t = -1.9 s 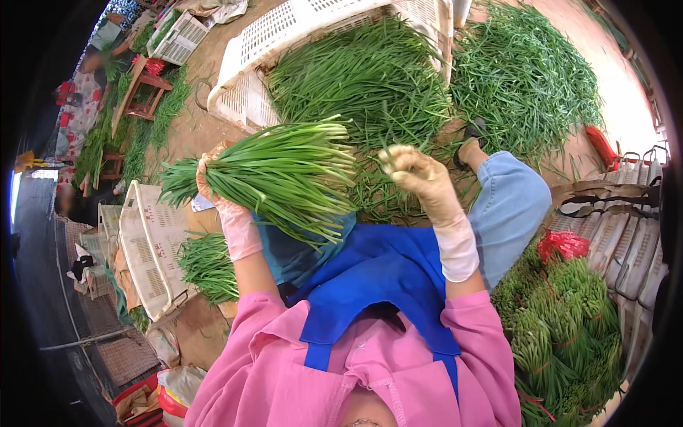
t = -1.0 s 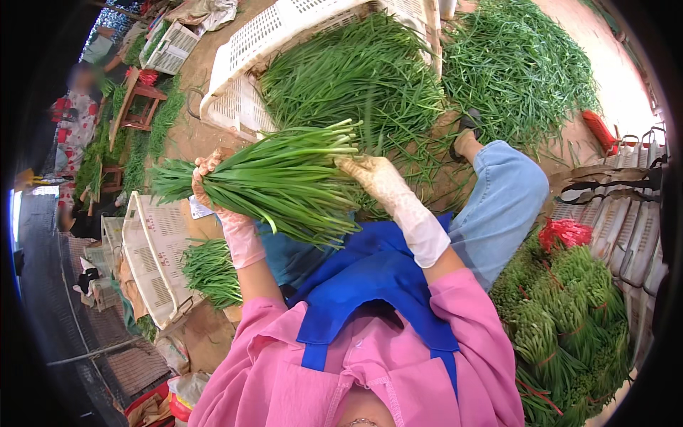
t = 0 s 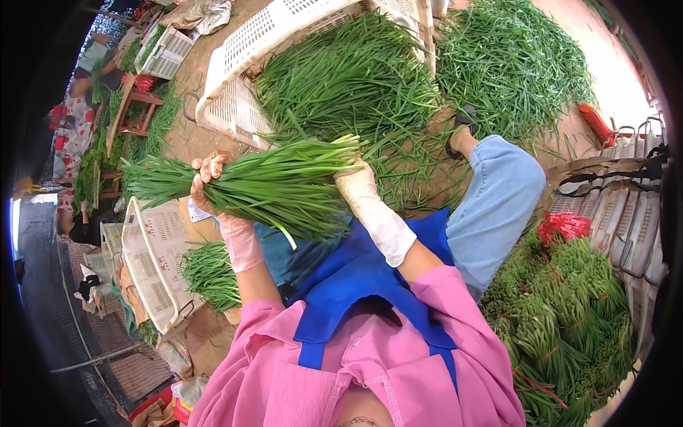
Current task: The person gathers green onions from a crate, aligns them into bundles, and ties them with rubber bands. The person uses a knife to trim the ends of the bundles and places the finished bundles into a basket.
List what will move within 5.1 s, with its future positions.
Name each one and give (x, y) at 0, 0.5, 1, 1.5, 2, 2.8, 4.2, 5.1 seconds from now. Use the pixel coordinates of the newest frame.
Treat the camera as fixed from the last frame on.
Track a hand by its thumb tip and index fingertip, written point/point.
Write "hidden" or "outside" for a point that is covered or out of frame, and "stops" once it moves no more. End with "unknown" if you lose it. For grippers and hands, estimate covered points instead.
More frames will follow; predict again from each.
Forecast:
large bunch of green onions: (259, 186) (261, 184) (249, 185) (244, 182) (241, 174) (233, 164) (235, 164) (243, 165)
left hand: (198, 180)/(196, 167) (198, 176)/(199, 166) (183, 181)/(185, 174) (181, 174)/(184, 167) (184, 157)/(189, 155) (182, 146)/(187, 145) (181, 151)/(186, 143) (211, 143)/(217, 140)
right hand: (328, 155)/(327, 146) (413, 165)/(425, 146) (397, 160)/(400, 158) (328, 187)/(327, 186) (337, 175)/(347, 148) (359, 193)/(361, 192) (394, 154)/(390, 152) (329, 181)/(326, 170)

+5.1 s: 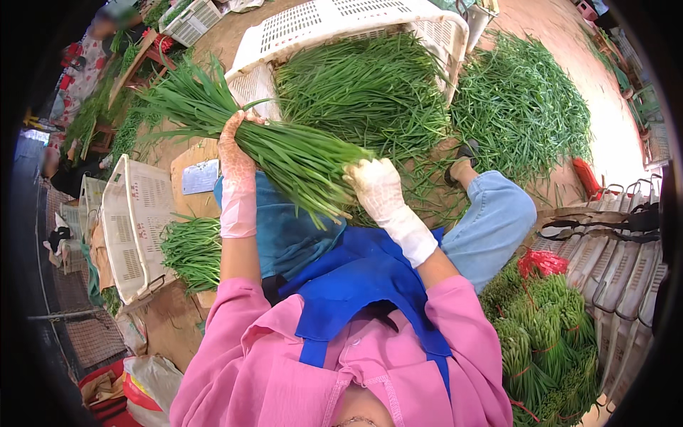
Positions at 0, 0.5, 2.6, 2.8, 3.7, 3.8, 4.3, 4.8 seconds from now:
large bunch of green onions: (265, 144) (261, 143) (278, 145) (271, 145) (264, 158) (261, 161) (246, 167) (216, 162)
left hand: (239, 113)/(245, 112) (229, 117)/(235, 117) (223, 138)/(229, 134) (212, 140)/(220, 136) (210, 138)/(222, 142) (212, 140)/(225, 133) (203, 158)/(213, 131) (183, 149)/(189, 124)
right hand: (347, 180)/(348, 169) (406, 211)/(401, 200) (360, 184)/(348, 185) (413, 206)/(415, 193) (405, 177)/(407, 149) (379, 178)/(373, 166) (366, 175)/(371, 136) (409, 206)/(412, 199)

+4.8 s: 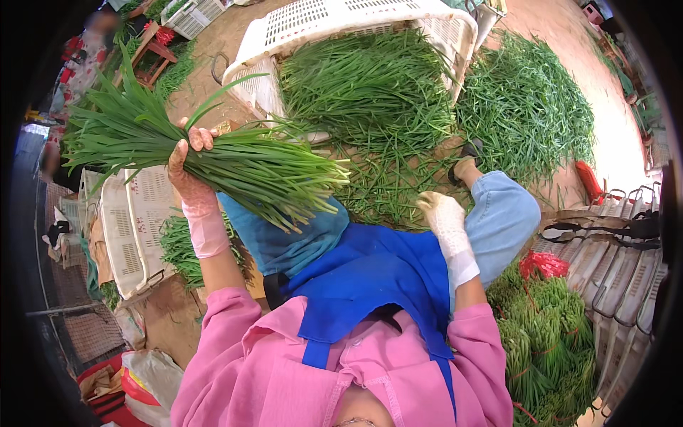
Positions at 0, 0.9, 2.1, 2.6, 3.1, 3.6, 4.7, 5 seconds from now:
large bunch of green onions: (219, 158) (189, 111) (202, 242) (188, 255) (192, 252) (188, 250) (193, 247) (194, 246)
left hand: (184, 144)/(190, 117) (157, 84)/(162, 72) (176, 236)/(183, 243) (177, 280)/(175, 292) (210, 262)/(207, 267) (205, 248)/(195, 237) (224, 236)/(216, 228) (226, 237)/(219, 227)
right hand: (414, 205)/(417, 197) (397, 182)/(403, 167) (209, 265)/(204, 219) (218, 255)/(208, 214) (209, 241)/(213, 219) (213, 226)/(219, 215) (229, 206)/(222, 201) (230, 217)/(234, 205)

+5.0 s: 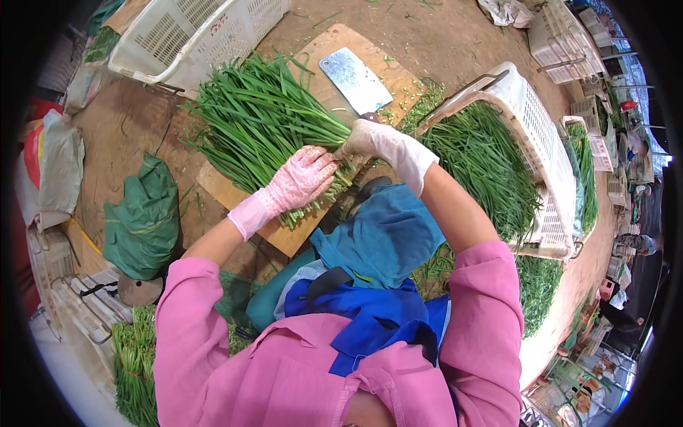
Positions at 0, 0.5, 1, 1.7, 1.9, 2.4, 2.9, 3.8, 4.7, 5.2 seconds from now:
small handful of green onions: (315, 117) (310, 113) (429, 115) (546, 140) (542, 123) (546, 140) stops
red rubber band: hidden hidden hidden hidden hidden hidden hidden (257, 210) (257, 206) (275, 178)
left hand: (329, 179)/(335, 164) (330, 178)/(343, 156) (327, 175)/(335, 155) (330, 174)/(341, 158) (325, 171)/(334, 156) (322, 157)/(332, 145) (339, 162)/(345, 148) (248, 198)/(251, 205) (249, 201)/(251, 202) (275, 174)/(274, 172)
right hand: (342, 160)/(352, 152) (341, 145)/(337, 133) (537, 26)/(524, 17) (556, 171)/(550, 180) (544, 148)/(546, 144) (333, 133)/(338, 127) (447, 71)/(453, 70) (351, 128)/(345, 128) (329, 131)/(329, 128) (285, 185)/(284, 182)

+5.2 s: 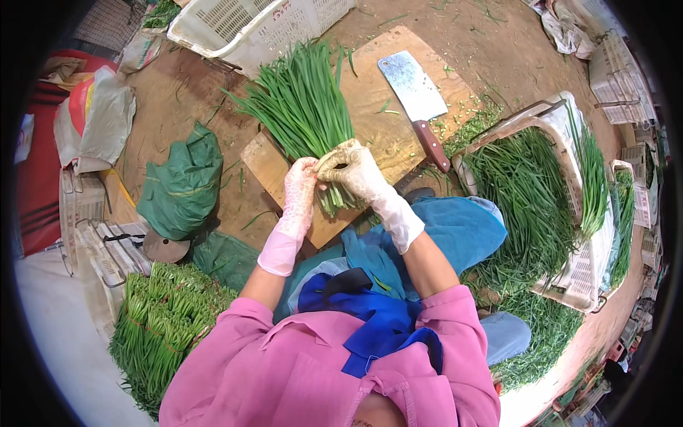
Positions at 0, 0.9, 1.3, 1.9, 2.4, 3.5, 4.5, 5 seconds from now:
large bunch of green onions: (307, 123) (323, 129) (323, 129) (323, 129) (323, 129) (305, 122) (299, 121) (299, 119)
red rubber band: (317, 169) (285, 188) (287, 190) (290, 189) (294, 187) (295, 167) (291, 175) (290, 177)
left hand: (318, 164)/(317, 162) (274, 184)/(275, 183) (278, 188)/(278, 187) (282, 187)/(283, 186) (286, 184)/(288, 184) (303, 177)/(302, 170) (275, 178)/(281, 175) (279, 179)/(279, 169)
right hand: (325, 177)/(325, 174) (409, 136)/(411, 133) (412, 140)/(409, 135) (397, 134)/(401, 116) (396, 129)/(396, 128) (303, 174)/(304, 170) (305, 178)/(303, 177) (303, 177)/(302, 177)

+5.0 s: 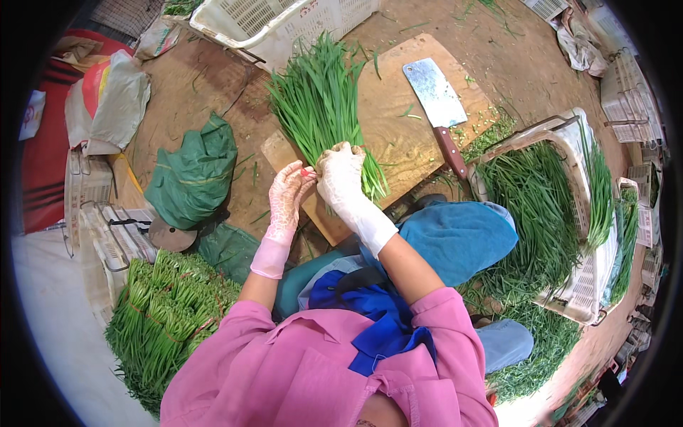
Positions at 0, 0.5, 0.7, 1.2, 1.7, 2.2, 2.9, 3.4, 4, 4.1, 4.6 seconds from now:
large bunch of green onions: (322, 115) (323, 114) (319, 120) (316, 125) (348, 121) (353, 121) (325, 74) (325, 125) (312, 154) (313, 156) (325, 194)
red rubber band: (309, 172) (317, 166) (338, 159) (336, 155) (359, 160) (356, 156) hidden hidden hidden hidden hidden
left hand: (298, 173)/(298, 163) (312, 173)/(313, 166) (309, 179)/(308, 178) (291, 154)/(294, 157) (351, 148)/(319, 141) (338, 156)/(344, 159) (356, 174)/(343, 149) (368, 176)/(359, 155) (359, 175)/(355, 157) (357, 175)/(353, 158) (355, 178)/(355, 164)
right hand: (324, 173)/(322, 173) (325, 169)/(330, 142) (329, 176)/(373, 128) (329, 174)/(367, 145) (392, 163)/(388, 168) (388, 152)/(370, 168) (371, 134)/(358, 123) (377, 138)/(363, 131) (368, 131)/(357, 130) (367, 131)/(357, 130) (362, 132)/(354, 134)

